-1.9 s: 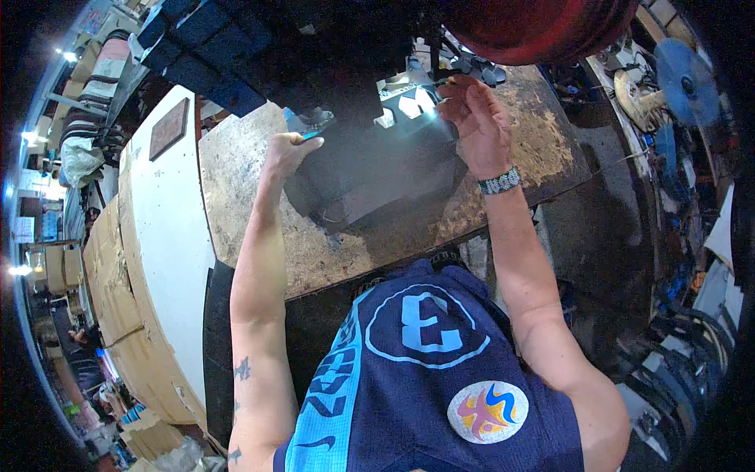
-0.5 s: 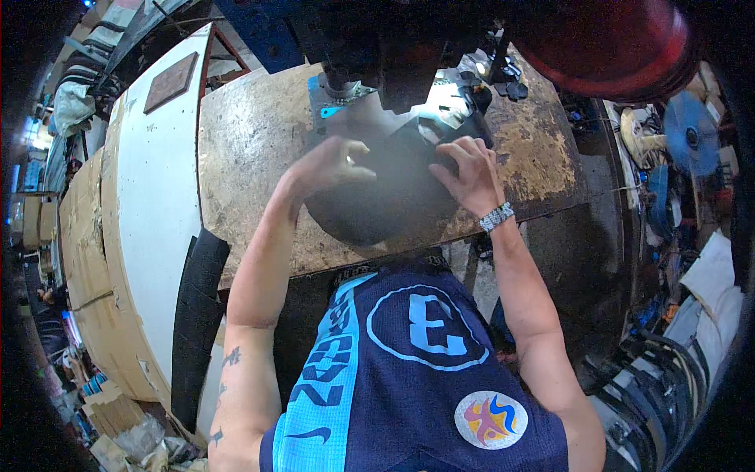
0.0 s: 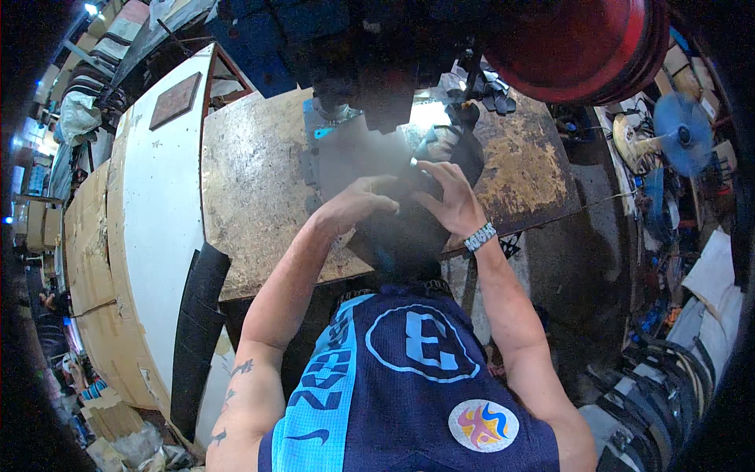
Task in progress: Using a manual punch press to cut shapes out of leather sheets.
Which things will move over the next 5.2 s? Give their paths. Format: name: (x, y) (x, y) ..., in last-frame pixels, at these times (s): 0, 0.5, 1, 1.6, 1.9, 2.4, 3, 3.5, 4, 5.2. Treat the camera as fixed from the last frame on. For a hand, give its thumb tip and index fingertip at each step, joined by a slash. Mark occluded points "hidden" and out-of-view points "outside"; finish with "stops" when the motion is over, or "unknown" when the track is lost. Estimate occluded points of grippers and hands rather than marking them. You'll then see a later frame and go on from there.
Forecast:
black leather sheet with cutouts: (413, 206) (427, 205) (433, 199) (437, 214) (378, 180) (382, 158) (379, 160) (389, 155) (395, 161) (379, 159)
left hand: (395, 209)/(404, 187) (395, 217)/(415, 200) (403, 245)/(406, 226) (396, 237)/(402, 222) (319, 170)/(310, 162) (324, 140)/(310, 144) (324, 139)/(314, 141) (345, 137)/(335, 139) (349, 137)/(341, 139) (325, 134)/(315, 137)
right hand: (421, 192)/(423, 164) (469, 165)/(466, 155) (481, 131)/(482, 160) (526, 182)/(510, 170) (470, 163)/(475, 158) (462, 146)/(467, 146) (461, 150)/(464, 151) (482, 151)/(484, 151) (490, 148)/(492, 151) (495, 118)/(477, 106)

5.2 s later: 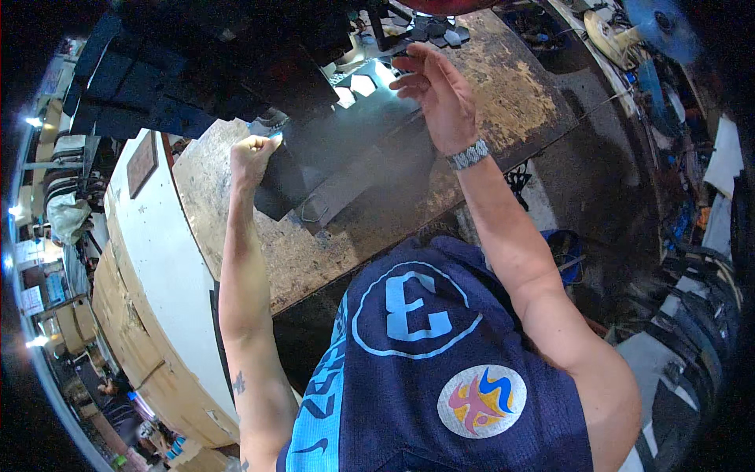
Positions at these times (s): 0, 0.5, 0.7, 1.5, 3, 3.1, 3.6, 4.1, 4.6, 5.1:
black leather sheet with cutouts: (342, 142) (338, 138) (343, 136) (345, 184) (425, 182) (433, 195) (350, 162) (352, 149) (350, 136) (351, 135)
left hand: (278, 140)/(270, 146) (281, 138)/(276, 146) (285, 138)/(278, 145) (313, 190)/(304, 172) (413, 230)/(423, 175) (431, 217)/(446, 167) (282, 186)/(277, 194) (281, 171)/(277, 168) (269, 159)/(267, 159) (273, 154)/(270, 160)
right hand: (434, 57)/(411, 51) (421, 45)/(413, 39) (415, 37)/(411, 48) (382, 144)/(387, 131) (475, 144)/(458, 180) (488, 132)/(453, 149) (442, 119)/(445, 116) (422, 105)/(436, 107) (411, 98)/(422, 99) (413, 93)/(421, 96)

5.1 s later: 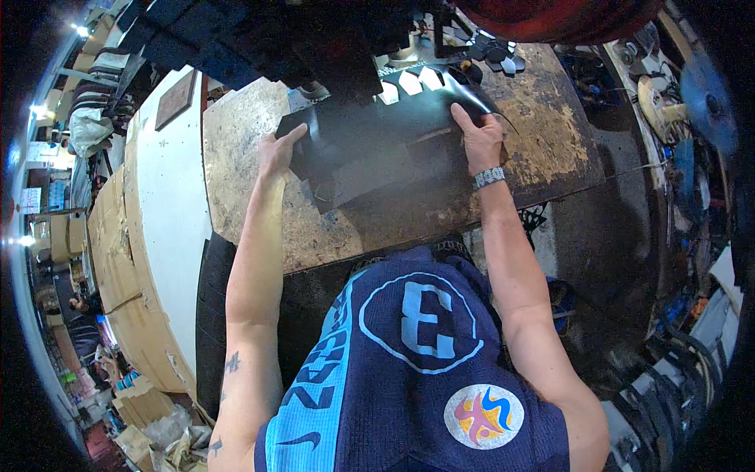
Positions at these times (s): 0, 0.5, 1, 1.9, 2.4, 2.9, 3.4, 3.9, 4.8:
black leather sheet with cutouts: (383, 130) (377, 125) (377, 125) (381, 190) (397, 206) (408, 187) (429, 183) (451, 186) (388, 132)
left hand: (303, 127)/(299, 132) (310, 128)/(307, 129) (313, 127)/(312, 127) (339, 209)/(340, 193) (360, 227)/(361, 203) (357, 228)/(356, 222) (365, 242)/(366, 228) (397, 196)/(406, 182) (315, 128)/(313, 140)
right hand: (454, 106)/(461, 111) (484, 81)/(476, 77) (484, 51)/(474, 66) (407, 144)/(411, 128) (362, 112)/(397, 96) (455, 93)/(465, 92) (493, 107)/(494, 140) (546, 165)/(532, 144) (441, 112)/(462, 132)

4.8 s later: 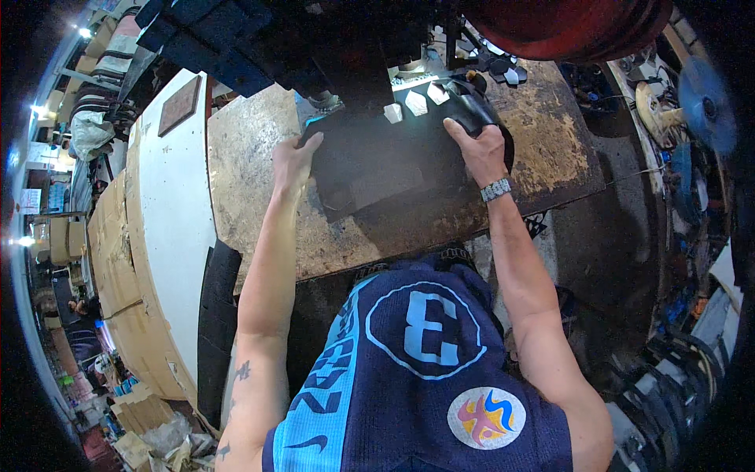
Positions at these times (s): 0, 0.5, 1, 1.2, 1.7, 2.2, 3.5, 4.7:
black leather sheet with cutouts: (395, 142) (396, 140) (390, 137) (391, 133) (397, 130) (403, 130) (397, 151) (444, 184)
left hand: (322, 137)/(320, 150) (321, 126)/(314, 138) (320, 126)/(316, 140) (332, 125)/(324, 135) (338, 122)/(326, 128) (334, 125)/(326, 132) (341, 149)/(331, 149) (381, 266)/(383, 241)
right hand: (447, 122)/(467, 141) (449, 122)/(460, 134) (453, 117)/(465, 127) (458, 115)/(472, 120) (476, 116)/(487, 123) (479, 118)/(487, 117) (435, 104)/(436, 104) (508, 62)/(513, 66)

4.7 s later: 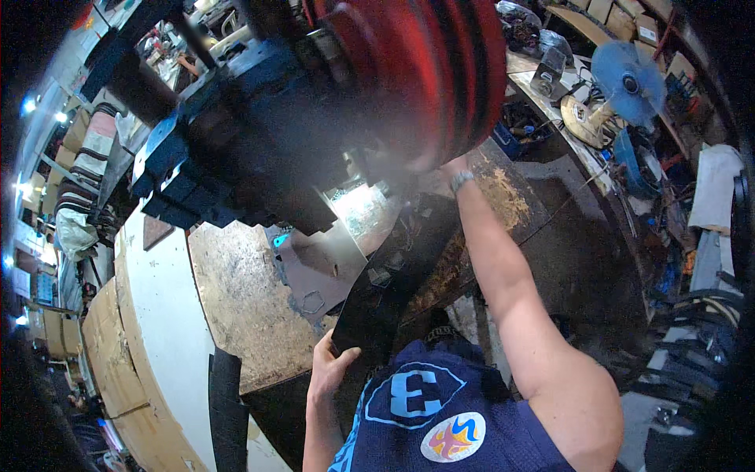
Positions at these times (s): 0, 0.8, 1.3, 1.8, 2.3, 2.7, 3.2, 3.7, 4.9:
black leather sheet with cutouts: (395, 271) (405, 276) (354, 247) (357, 238) (353, 237) (351, 234) (356, 233) (358, 233) (408, 274)
left hand: (359, 351)/(356, 330) (354, 325)/(354, 314) (289, 252)/(288, 257) (291, 245)/(291, 255) (296, 245)/(295, 251) (302, 242)/(303, 252) (304, 242)/(303, 253) (305, 242)/(304, 252) (404, 355)/(410, 338)
right hand: (428, 143)/(433, 144) (486, 224)/(467, 213) (415, 216)/(417, 216) (414, 208)/(416, 207) (419, 207)/(422, 204) (434, 204)/(433, 217) (411, 173)/(400, 167) (406, 175)/(394, 202) (401, 203)/(410, 199)

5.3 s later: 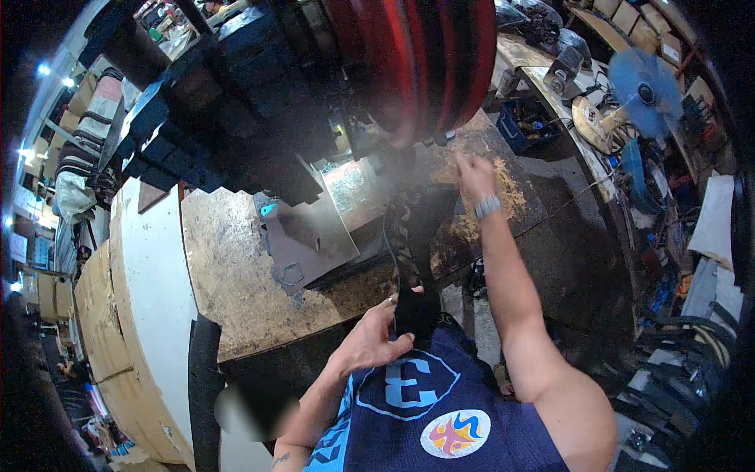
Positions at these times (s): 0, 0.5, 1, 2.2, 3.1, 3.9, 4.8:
black leather sheet with cutouts: (413, 248) (409, 245) (358, 212) (364, 200) (355, 201) (366, 261) (410, 240)
black metal press lever: (351, 139) (351, 139) (351, 139) (351, 139) (377, 116) (396, 119) (396, 119)
left hand: (411, 337)/(418, 291) (338, 289)/(347, 270) (298, 222)/(297, 225) (306, 218)/(304, 225) (315, 216)/(314, 225) (361, 303)/(362, 309) (347, 316)/(361, 296)
right hand: (455, 154)/(458, 174) (494, 204)/(474, 191) (415, 174)/(419, 171) (422, 167)/(418, 172) (401, 138)/(398, 142) (354, 218)/(362, 211) (431, 134)/(440, 138)

